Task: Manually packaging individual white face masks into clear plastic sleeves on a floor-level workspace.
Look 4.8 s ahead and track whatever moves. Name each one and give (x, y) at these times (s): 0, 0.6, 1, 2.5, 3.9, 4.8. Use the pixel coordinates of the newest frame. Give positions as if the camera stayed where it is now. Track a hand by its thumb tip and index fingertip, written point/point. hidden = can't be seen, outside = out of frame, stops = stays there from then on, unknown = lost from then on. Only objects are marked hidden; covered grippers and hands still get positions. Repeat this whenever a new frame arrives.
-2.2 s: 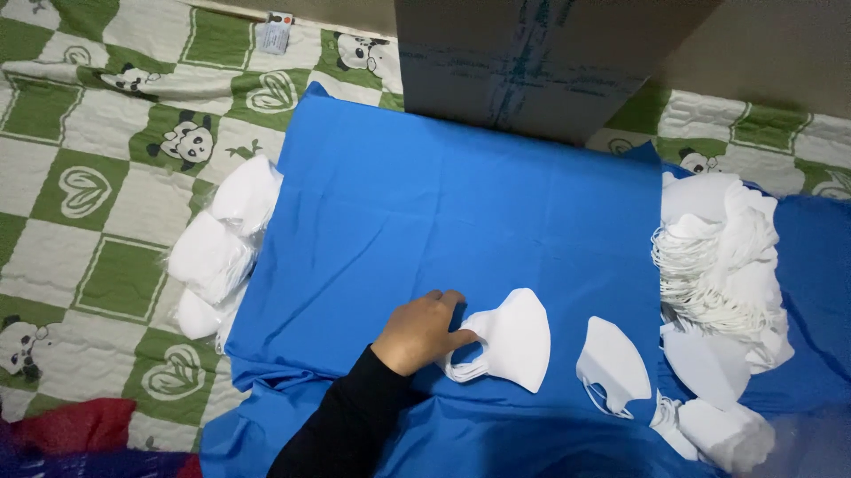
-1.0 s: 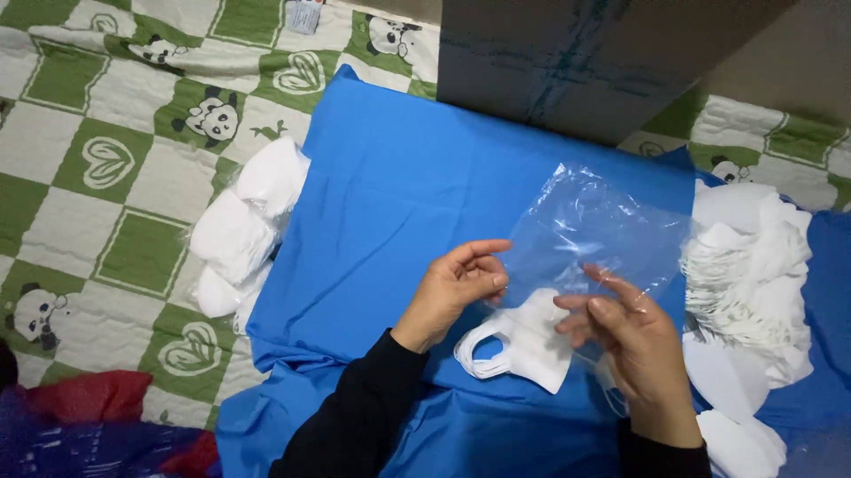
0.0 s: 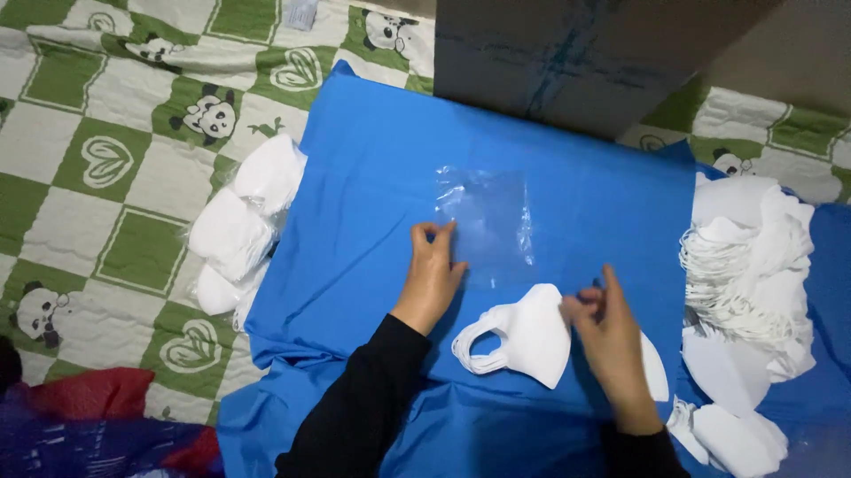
stack of white face masks: (531, 337) (521, 337) (515, 342) (523, 338) (500, 305) (521, 282)
clear plastic sleeve: (484, 226) (480, 229) (496, 235) (515, 249) (509, 241) (511, 238)
left hand: (461, 268)/(450, 223) (463, 266)/(472, 236) (481, 270)/(481, 259) (509, 309)/(502, 279) (480, 271)/(484, 254) (476, 283)/(482, 235)
right hand: (563, 302)/(605, 273) (531, 331)/(565, 305) (527, 338)/(544, 316) (527, 318)/(529, 285) (522, 330)/(502, 290) (529, 293)/(498, 263)

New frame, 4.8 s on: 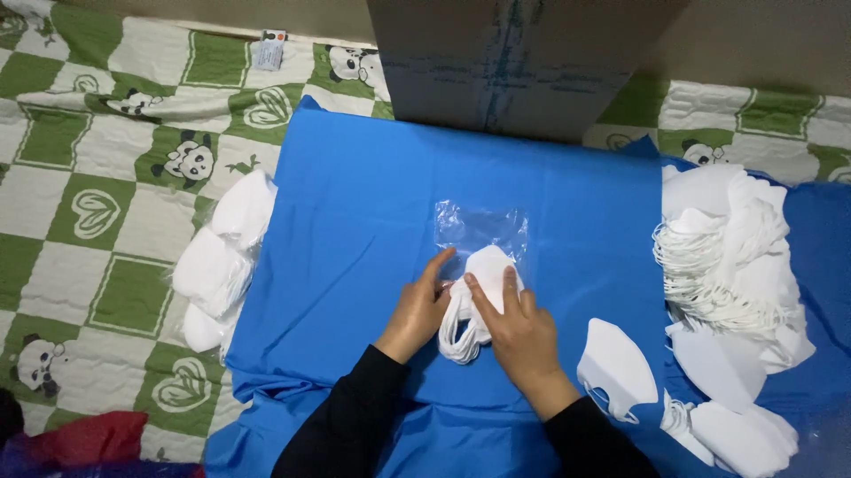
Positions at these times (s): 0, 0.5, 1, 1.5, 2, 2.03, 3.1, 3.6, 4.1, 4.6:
stack of white face masks: (484, 289) (485, 274) (495, 268) (501, 260) (508, 255) (508, 255) (504, 244) (503, 252) stops
clear plastic sleeve: (481, 247) (468, 243) (475, 245) (488, 246) (500, 248) (500, 247) (501, 247) (501, 254) stops
left hand: (451, 294)/(453, 246) (451, 298)/(445, 247) (469, 309)/(462, 252) (472, 312)/(469, 258) (493, 317)/(494, 285) (493, 319)/(493, 284) (499, 330)/(481, 279) (488, 327)/(466, 269) (467, 326)/(449, 268) (478, 299)/(483, 277)
right hand: (503, 299)/(467, 273) (485, 284)/(464, 257) (499, 285)/(478, 254) (500, 280)/(486, 257) (507, 270)/(489, 235) (505, 273)/(487, 236) (503, 258)/(512, 217) (492, 294)/(492, 272) (501, 302)/(494, 275) (518, 328)/(519, 296)

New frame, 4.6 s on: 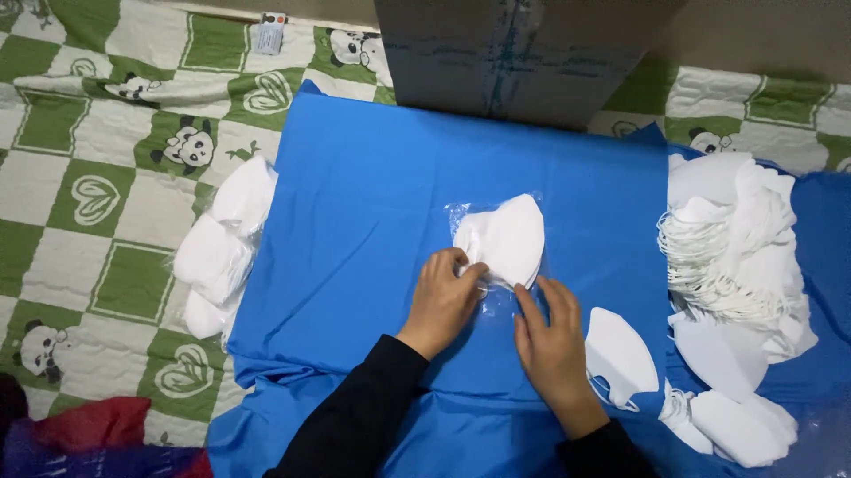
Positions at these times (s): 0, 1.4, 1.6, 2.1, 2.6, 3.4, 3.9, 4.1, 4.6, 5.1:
left hand: (478, 290)/(482, 268) (491, 302)/(496, 279) (496, 300)/(479, 255) (495, 320)/(457, 263) (500, 305)/(472, 244) (475, 304)/(486, 242) (471, 281)/(484, 257) (470, 274)/(476, 262) (464, 277)/(464, 272) (467, 287)/(476, 273)
right hand: (518, 318)/(519, 286) (507, 283)/(505, 262) (508, 282)/(506, 263) (502, 284)/(511, 268) (500, 285)/(511, 269) (503, 293)/(510, 265) (510, 291)/(514, 268) (510, 294)/(515, 267) (517, 338)/(499, 295) (504, 340)/(496, 297)

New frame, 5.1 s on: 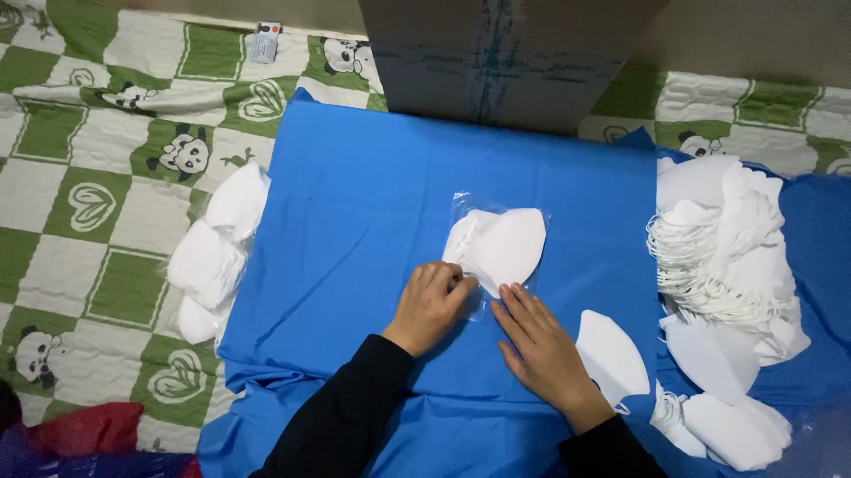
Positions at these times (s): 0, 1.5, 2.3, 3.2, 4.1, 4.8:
stack of white face masks: (497, 247) (502, 246) (506, 247) (497, 255) (496, 278) (502, 288)
clear plastic sleeve: (496, 252) (501, 252) (504, 251) (497, 255) (496, 278) (499, 288)
left hand: (462, 291)/(471, 277) (456, 295)/(468, 281) (455, 294)/(454, 289) (467, 279)/(455, 273) (477, 302)/(468, 283) (471, 325)/(483, 296)
right hand: (499, 344)/(491, 301) (518, 340)/(503, 310) (530, 315)/(519, 306) (528, 293)/(526, 297) (514, 307)/(533, 274) (530, 320)/(523, 314)

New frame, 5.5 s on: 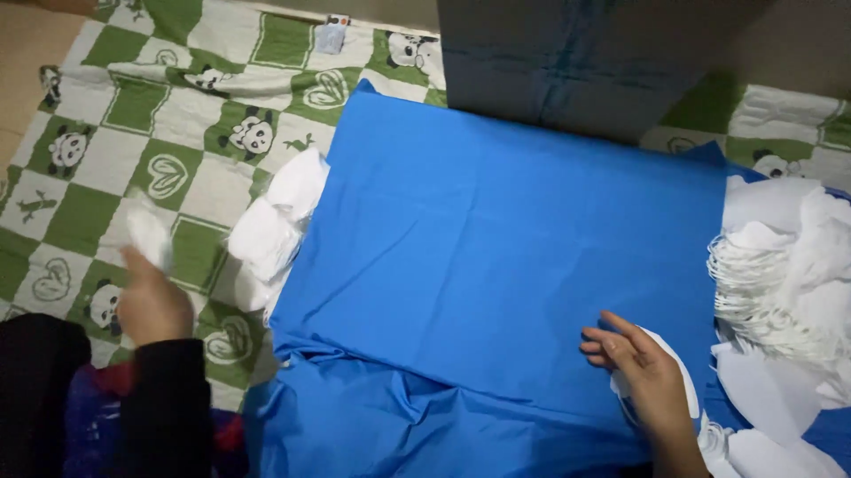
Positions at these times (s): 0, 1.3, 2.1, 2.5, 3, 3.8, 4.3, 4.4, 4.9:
stack of white face masks: (149, 236) (247, 295) stops
clear plastic sleeve: (149, 234) (247, 292) stops
single white face mask: (669, 372) (640, 367) (560, 314) (559, 307) stops
single white face mask: (769, 392) (769, 392) (769, 392) (769, 392) (784, 387) (563, 341) (560, 314) (557, 313) (551, 314)
left hand: (163, 284)/(130, 250) (543, 367)/(553, 316) (491, 291)/(488, 281) (492, 288)/(486, 262) (495, 286)/(496, 263) (525, 300)/(533, 254) (508, 293)/(508, 286) (502, 294)/(505, 285) (497, 297)/(497, 285)
right hand: (612, 340)/(603, 317) (654, 368)/(666, 370) (575, 321)/(575, 295) (761, 372)/(756, 371) (720, 403)/(754, 393) (598, 365)/(596, 341) (584, 333)/(595, 306) (582, 331)/(592, 303) (580, 326)/(581, 300)

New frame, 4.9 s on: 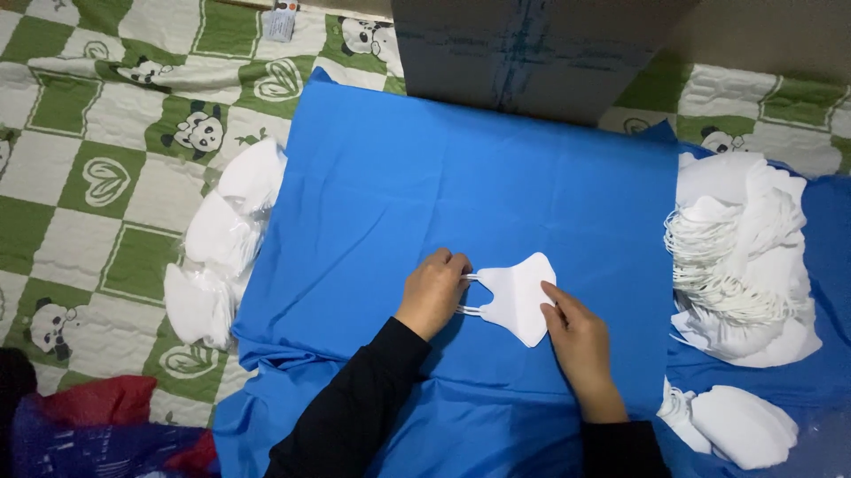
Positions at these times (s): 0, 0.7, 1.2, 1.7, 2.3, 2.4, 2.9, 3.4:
loose bunch of white face masks: (737, 424) (724, 418) (715, 422) (748, 368) (623, 348) (627, 348) (619, 345) (613, 348)
left hand: (464, 285)/(463, 272) (466, 279)/(465, 257) stops
right hand: (545, 305)/(544, 281) (719, 417)/(743, 383) (729, 442)/(743, 405) (814, 421)/(776, 376) (672, 388)/(635, 382) (679, 388)/(651, 384) (630, 317)/(656, 292) (622, 324)/(642, 294)

